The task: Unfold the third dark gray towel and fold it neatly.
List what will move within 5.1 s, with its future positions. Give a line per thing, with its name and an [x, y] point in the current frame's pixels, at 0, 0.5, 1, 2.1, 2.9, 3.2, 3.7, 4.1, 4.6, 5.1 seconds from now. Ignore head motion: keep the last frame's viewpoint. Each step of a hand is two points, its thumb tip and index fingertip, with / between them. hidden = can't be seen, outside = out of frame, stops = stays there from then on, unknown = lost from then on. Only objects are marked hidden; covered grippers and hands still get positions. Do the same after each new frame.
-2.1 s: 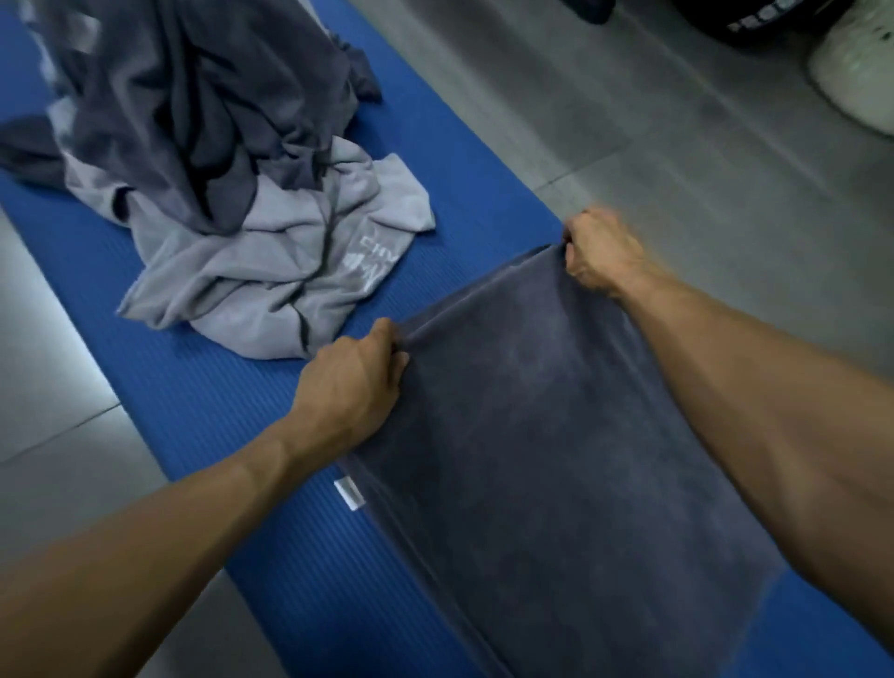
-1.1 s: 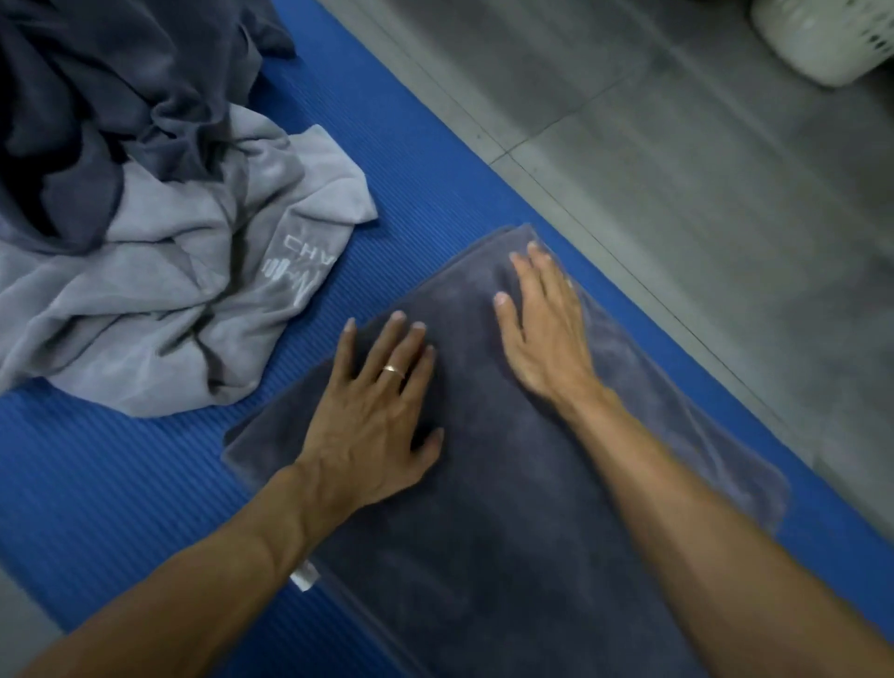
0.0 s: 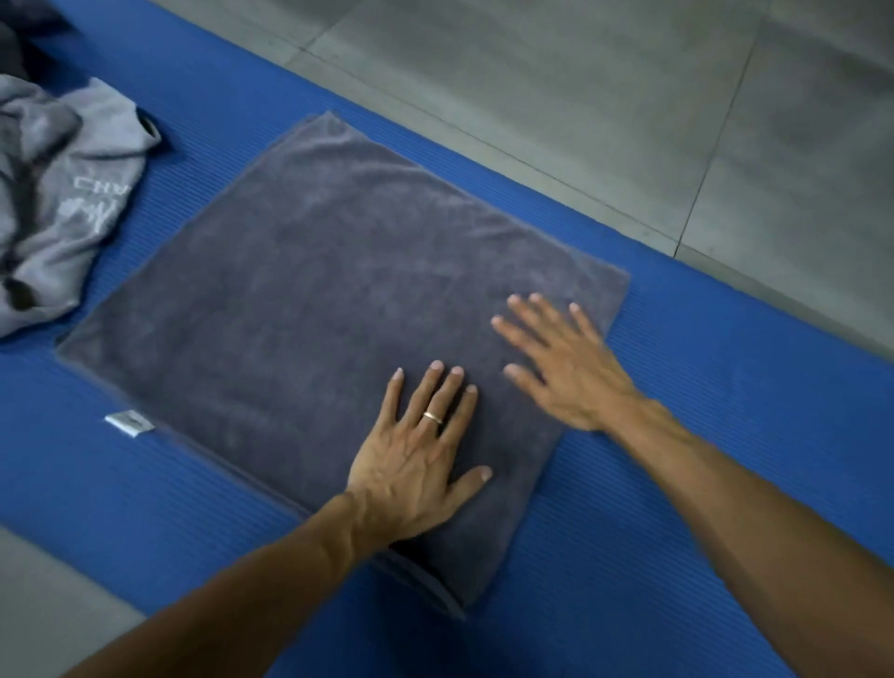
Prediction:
dark gray towel: [356, 335] [388, 337] [372, 338] [314, 333] [325, 320] [321, 312] [324, 295] [329, 292] [329, 289] [395, 431]
left hand: [483, 465]/[464, 393] [492, 583]/[481, 534] [409, 484]/[425, 500] [151, 346]/[160, 350] [283, 339]/[257, 285] [293, 360]/[254, 269] [375, 396]/[340, 308] [380, 443]/[357, 373] [292, 368]/[299, 364] [320, 488]/[308, 510]
right hand: [512, 365]/[506, 316] [597, 381]/[571, 333] [586, 370]/[559, 328] [415, 123]/[414, 134] [273, 263]/[272, 225] [315, 169]/[333, 126] [460, 211]/[483, 178] [507, 232]/[516, 198] [490, 277]/[467, 245] [605, 391]/[600, 410]

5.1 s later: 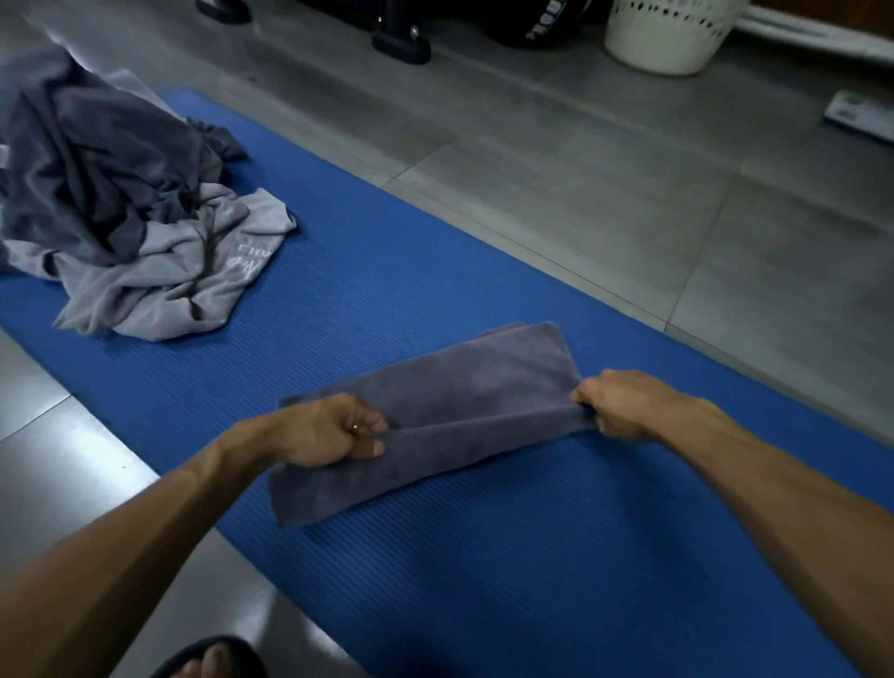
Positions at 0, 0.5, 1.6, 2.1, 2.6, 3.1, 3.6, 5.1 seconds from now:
dark gray towel: [440, 417] [445, 413] [439, 402] [434, 403] [406, 411] [434, 397] [463, 404] [512, 395]
left hand: [385, 445]/[375, 459] [365, 382]/[363, 376] [417, 415]/[394, 360] [396, 426]/[378, 371] [337, 422]/[313, 421] [327, 386]/[336, 399] [393, 326]/[455, 371] [489, 484]/[512, 424]
right hand: [598, 410]/[593, 421] [550, 337]/[546, 343] [519, 369]/[521, 332] [507, 378]/[512, 339] [404, 413]/[412, 362] [305, 480]/[326, 392] [476, 377]/[468, 377] [542, 403]/[524, 366]

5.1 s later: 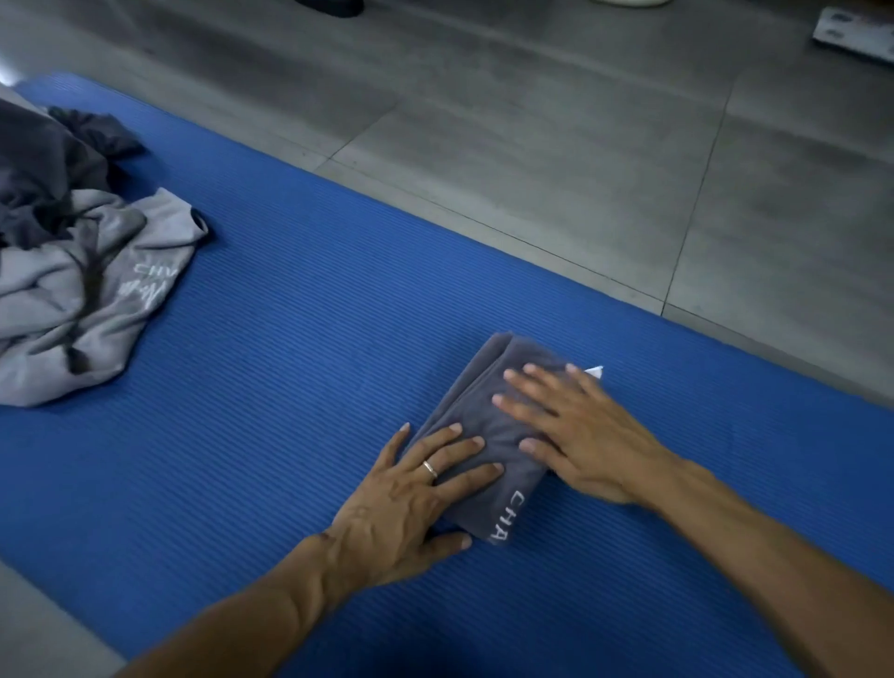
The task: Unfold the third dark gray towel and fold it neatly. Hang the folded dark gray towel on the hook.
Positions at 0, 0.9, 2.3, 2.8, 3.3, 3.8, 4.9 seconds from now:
dark gray towel: [489, 426] [396, 416] hidden hidden hidden hidden hidden
left hand: [470, 545]/[493, 462] [339, 428]/[339, 388] unknown
right hand: [525, 437]/[500, 386] [426, 424]/[445, 402] unknown

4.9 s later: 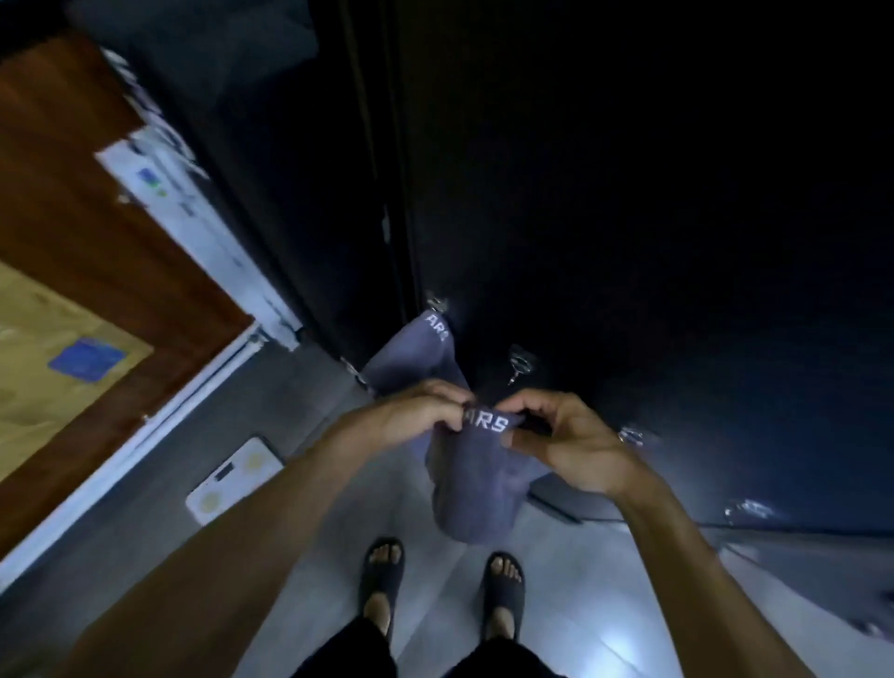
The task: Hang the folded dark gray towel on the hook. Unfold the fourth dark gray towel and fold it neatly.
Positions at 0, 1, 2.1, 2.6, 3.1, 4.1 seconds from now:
dark gray towel: [478, 468] [488, 418] [491, 431] [491, 431] [491, 431] hidden
left hand: [467, 426]/[472, 426] [486, 376]/[494, 383] [398, 384]/[397, 358] [313, 603]/[281, 573] outside outside
right hand: [503, 439]/[489, 421] [522, 406]/[524, 387] [442, 347]/[458, 309] [303, 514]/[282, 461] outside unknown

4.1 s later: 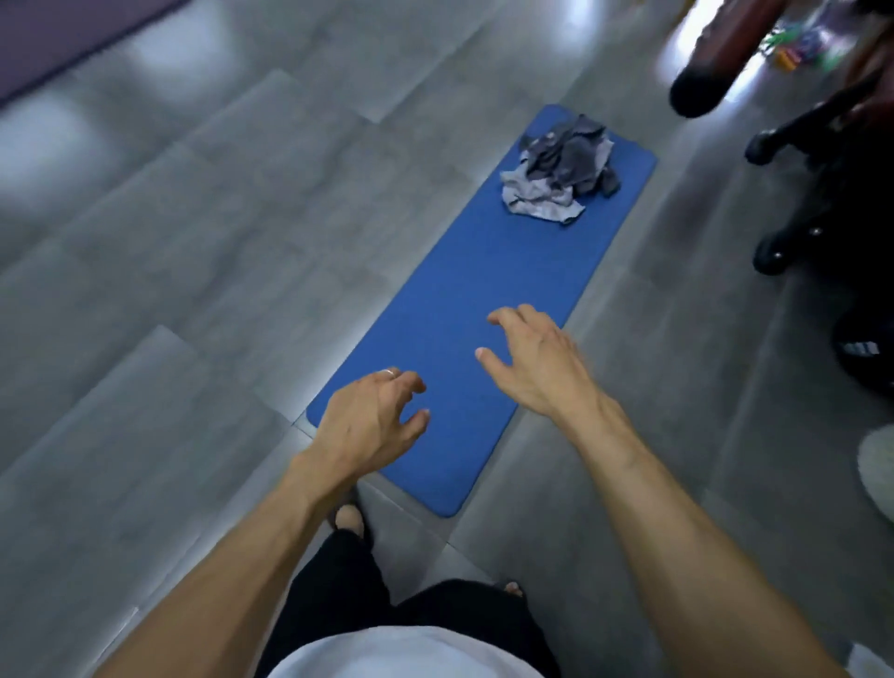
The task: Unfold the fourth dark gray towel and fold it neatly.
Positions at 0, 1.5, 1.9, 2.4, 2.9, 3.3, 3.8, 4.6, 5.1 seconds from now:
dark gray towel: [567, 154] [567, 154] [567, 154] [567, 154] [571, 149] [569, 140] [544, 192] [498, 280] [478, 328]
left hand: [428, 408]/[421, 385] outside outside [527, 47]/[532, 54] [561, 122]/[583, 121] [567, 114]/[574, 114] [536, 169]/[544, 174] [476, 305]/[498, 314] [492, 337]/[497, 339]
right hand: [478, 349]/[493, 319] outside outside [557, 55]/[568, 63] [567, 127]/[583, 139] [579, 123]/[580, 124] [551, 196]/[554, 203] [459, 342]/[477, 354] [438, 383]/[442, 383]

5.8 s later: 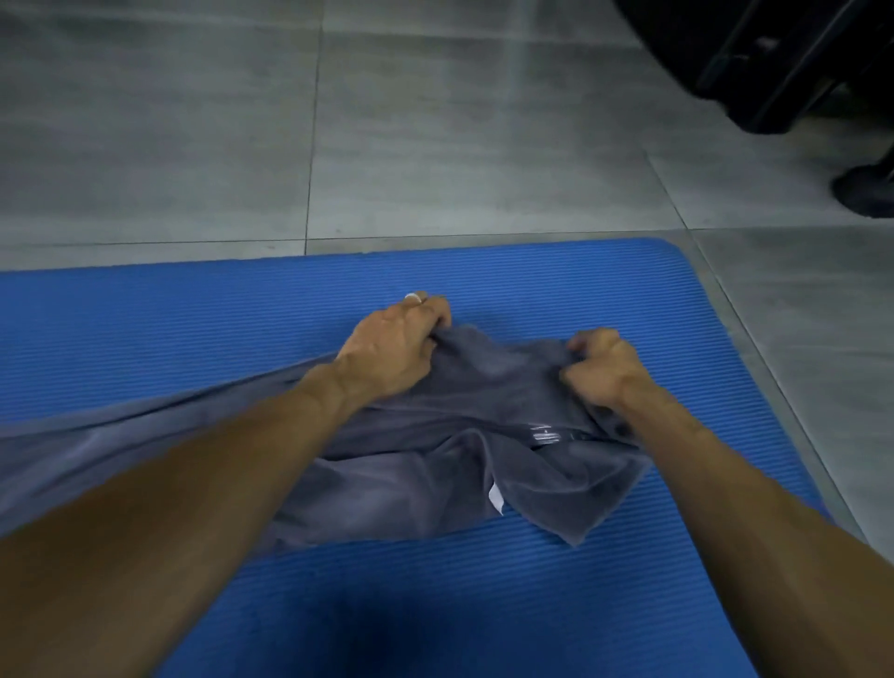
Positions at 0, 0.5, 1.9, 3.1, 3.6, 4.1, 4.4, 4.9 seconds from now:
dark gray towel: [370, 440] [344, 410] [236, 549] outside outside outside outside outside
left hand: [425, 335]/[440, 323] [476, 479]/[460, 442] outside outside outside outside outside outside
right hand: [575, 368]/[569, 357] [503, 472]/[535, 440] outside/[168, 669] outside outside outside outside outside

